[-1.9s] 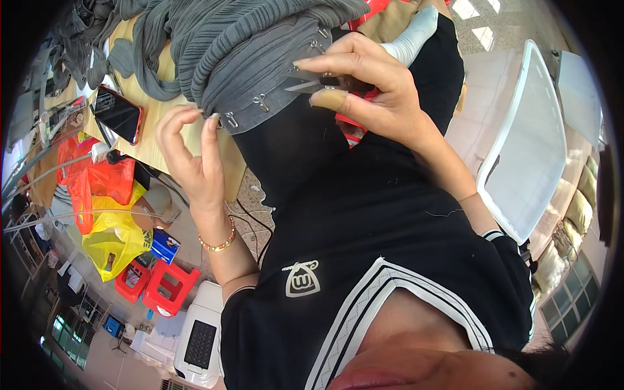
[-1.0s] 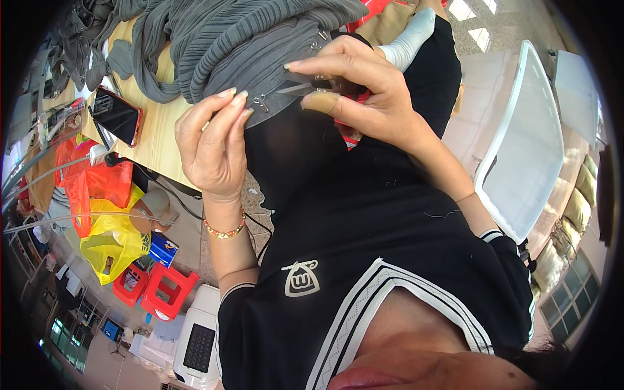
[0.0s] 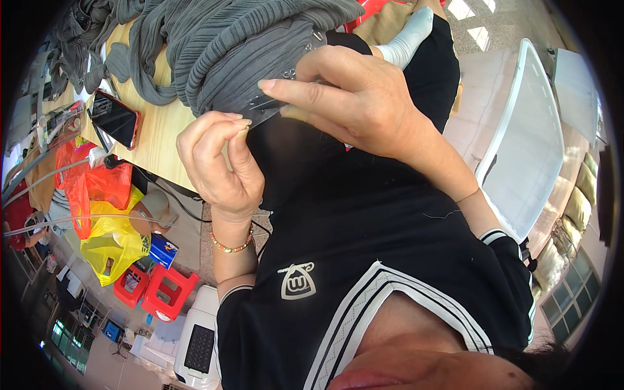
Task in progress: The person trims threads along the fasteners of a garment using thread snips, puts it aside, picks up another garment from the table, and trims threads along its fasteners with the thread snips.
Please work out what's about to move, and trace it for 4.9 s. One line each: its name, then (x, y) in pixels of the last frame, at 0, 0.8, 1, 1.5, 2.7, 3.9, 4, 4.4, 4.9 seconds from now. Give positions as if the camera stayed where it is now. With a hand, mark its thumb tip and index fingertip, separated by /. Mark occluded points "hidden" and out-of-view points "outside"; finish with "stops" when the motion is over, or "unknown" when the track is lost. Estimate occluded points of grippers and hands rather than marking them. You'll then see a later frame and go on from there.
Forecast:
gray ribbed garment with metal hooks: (239, 43) (239, 44) (237, 45) (239, 38) (233, 6) (235, 32) (234, 33) (221, 35) (230, 31)
metal thread snips: (283, 104) (283, 106) (279, 106) (305, 86) (318, 70) (250, 119) (243, 116) (229, 121) (278, 87)
left hand: (240, 122)/(236, 116) (244, 128)/(241, 122) (259, 136)/(255, 129) (242, 116)/(236, 103) (247, 112)/(238, 110) (198, 126)/(207, 116) (197, 125)/(208, 114) (192, 123)/(202, 112) (191, 124)/(201, 113)
right hand: (299, 106)/(271, 86) (303, 104)/(281, 89) (301, 103)/(274, 90) (304, 100)/(288, 73) (310, 92)/(293, 54) (279, 129)/(257, 105) (274, 127)/(255, 104) (261, 127)/(236, 105) (269, 124)/(257, 107)

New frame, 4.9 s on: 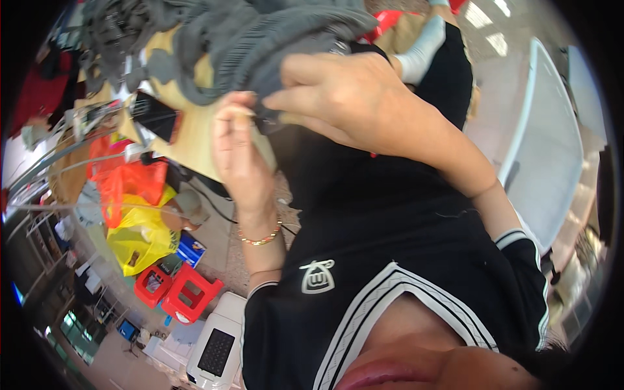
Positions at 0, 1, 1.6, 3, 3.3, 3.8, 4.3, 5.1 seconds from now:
gray ribbed garment with metal hooks: (271, 41) (283, 41) (261, 45) (263, 48) (262, 56) (263, 49) (271, 44) (272, 44)
metal thread snips: (312, 88) (381, 54) (370, 11) (375, 25) (372, 20) (381, 28) (385, 28) (388, 26)
left hand: (238, 115)/(246, 107) (141, 176)/(126, 174) (231, 143)/(225, 137) (251, 159)/(234, 143) (249, 157)/(233, 140) (254, 154)/(235, 137) stops
right hand: (304, 116)/(295, 102) (371, 70)/(361, 44) (352, 27)/(346, 23) (362, 36)/(354, 32) (359, 34)/(350, 30) (369, 36)/(362, 33) (374, 37)/(369, 35) (374, 34)/(371, 33)

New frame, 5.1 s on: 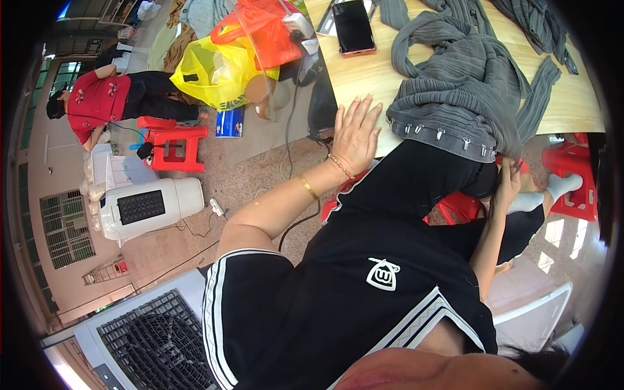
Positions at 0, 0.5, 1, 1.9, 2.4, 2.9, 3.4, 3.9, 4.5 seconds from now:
gray ribbed garment with metal hooks: (460, 90) (461, 97) (458, 98) (448, 95) (449, 92) (462, 98) (461, 95) (468, 100) (472, 90)
metal thread snips: (518, 166) (512, 176) (497, 163) (451, 137) (473, 139) (497, 161) (492, 167) (497, 178) (482, 152)
left hand: (375, 130)/(378, 104) (376, 109)/(378, 91) (428, 133)/(433, 121) (420, 122)/(421, 117) (413, 115)/(415, 119) (423, 133)/(423, 119) (401, 121)/(401, 115) (402, 107)/(410, 100) (441, 122)/(441, 115)
right hand: (506, 160)/(504, 156) (504, 166)/(502, 159) (482, 167)/(494, 141) (458, 147)/(461, 137) (469, 144)/(474, 131) (485, 164)/(494, 142) (476, 165)/(484, 155) (477, 180)/(491, 159) (473, 158)/(482, 133)

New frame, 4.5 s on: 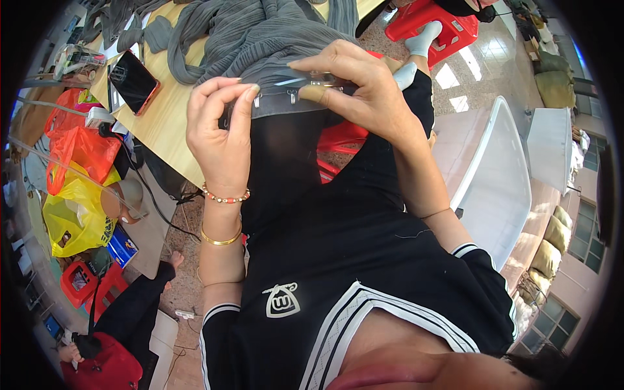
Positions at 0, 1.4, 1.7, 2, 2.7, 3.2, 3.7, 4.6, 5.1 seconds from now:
gray ribbed garment with metal hooks: (268, 37) (279, 42) (282, 43) (282, 49) (287, 46) (271, 52) (270, 55) (272, 50) (275, 55)
metal thread snips: (314, 81) (338, 76) (333, 87) (334, 89) (311, 92) (330, 85) (319, 95) (296, 101) (329, 93)
left hand: (253, 92)/(247, 87) (270, 103)/(270, 82) (269, 94)/(267, 86) (274, 115)/(268, 107) (267, 94)/(261, 88) (218, 126)/(212, 120) (245, 119)/(243, 105) (260, 113)/(253, 97) (236, 121)/(231, 118)
right hand: (310, 94)/(299, 65) (321, 87)/(313, 65) (318, 100)/(309, 75) (317, 102)/(312, 76) (310, 100)/(300, 79) (323, 97)/(319, 73) (316, 106)/(312, 79) (301, 114)/(295, 91) (322, 102)/(320, 76)

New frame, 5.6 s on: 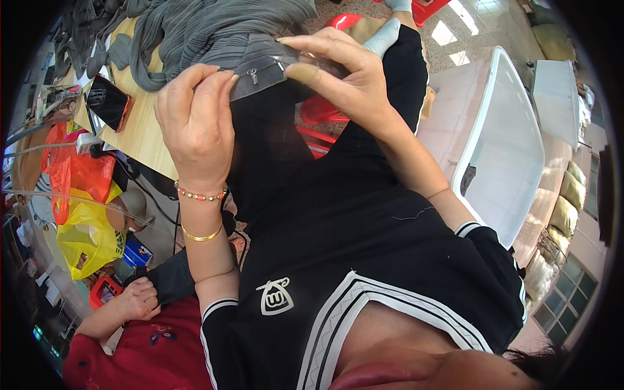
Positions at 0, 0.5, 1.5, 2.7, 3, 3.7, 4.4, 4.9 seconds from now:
gray ribbed garment with metal hooks: (229, 29) (227, 32) (227, 32) (219, 40) (214, 35) (204, 33) (213, 25) (217, 28)
metal thread snips: (300, 58) (293, 64) (280, 79) (290, 76) (294, 82) (279, 81) (287, 63) (265, 62)
left hand: (230, 82)/(225, 72) (211, 97)/(207, 87) (230, 102)/(222, 95) (180, 129)/(175, 126) (184, 122)/(171, 109) (201, 93)/(197, 91) (233, 83)/(233, 67) (218, 80)/(218, 75)
right hand: (291, 76)/(285, 44) (287, 84)/(279, 51) (276, 90)/(263, 63) (274, 86)/(270, 70) (273, 94)/(264, 71) (269, 97)/(254, 70) (272, 82)/(258, 48) (273, 75)/(255, 55)

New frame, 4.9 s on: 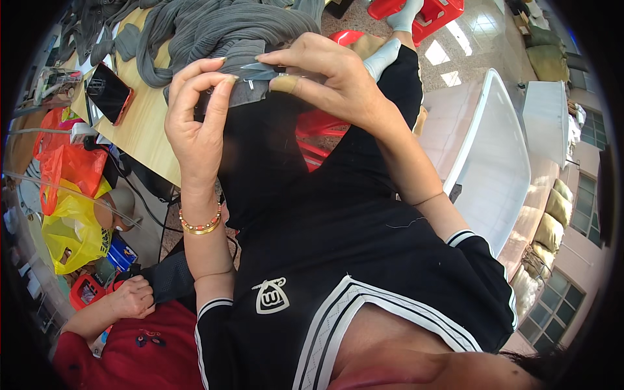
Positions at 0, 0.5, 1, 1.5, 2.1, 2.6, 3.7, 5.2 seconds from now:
gray ribbed garment with metal hooks: (234, 31) (234, 30) (233, 28) (230, 9) (230, 13) (230, 32) (226, 29) (221, 34)
metal thread snips: (276, 71) (275, 78) (288, 61) (293, 41) (289, 9) (338, 4) (301, 48) (263, 77)
right hand: (282, 84)/(267, 62) (280, 90)/(267, 69) (289, 71)/(278, 53) (271, 62)/(251, 25) (268, 32)/(261, 26) (313, 20)/(304, 17) (286, 58)/(279, 26) (264, 93)/(243, 67)

